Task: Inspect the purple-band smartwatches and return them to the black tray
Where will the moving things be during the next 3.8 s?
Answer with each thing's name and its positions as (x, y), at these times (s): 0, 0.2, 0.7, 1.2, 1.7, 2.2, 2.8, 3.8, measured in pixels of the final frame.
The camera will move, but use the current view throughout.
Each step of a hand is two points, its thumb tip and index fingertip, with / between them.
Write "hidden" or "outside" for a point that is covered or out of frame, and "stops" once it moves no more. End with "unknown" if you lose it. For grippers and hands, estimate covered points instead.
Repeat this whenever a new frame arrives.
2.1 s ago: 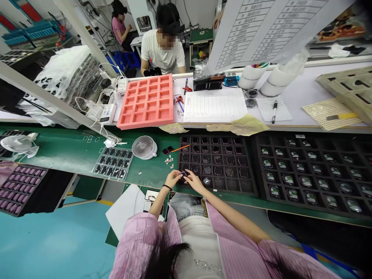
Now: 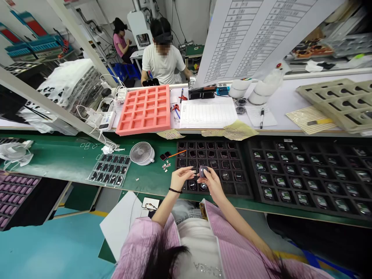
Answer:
purple smartwatch body: (203, 171) (203, 170) (201, 172) (204, 171) (200, 170) (204, 187) stops
left hand: (194, 172)/(192, 169) (199, 170)/(196, 168) (198, 170)/(202, 179) (199, 168)/(202, 166) (206, 175)/(202, 167) (183, 184)/(181, 179) (183, 186)/(180, 181) (185, 188)/(181, 179)
right hand: (204, 171)/(203, 169) (204, 170)/(204, 167) (202, 172)/(202, 168) (203, 172)/(205, 166) (199, 174)/(198, 163) (201, 179)/(202, 166) (181, 167)/(177, 165) (170, 158)/(164, 158)

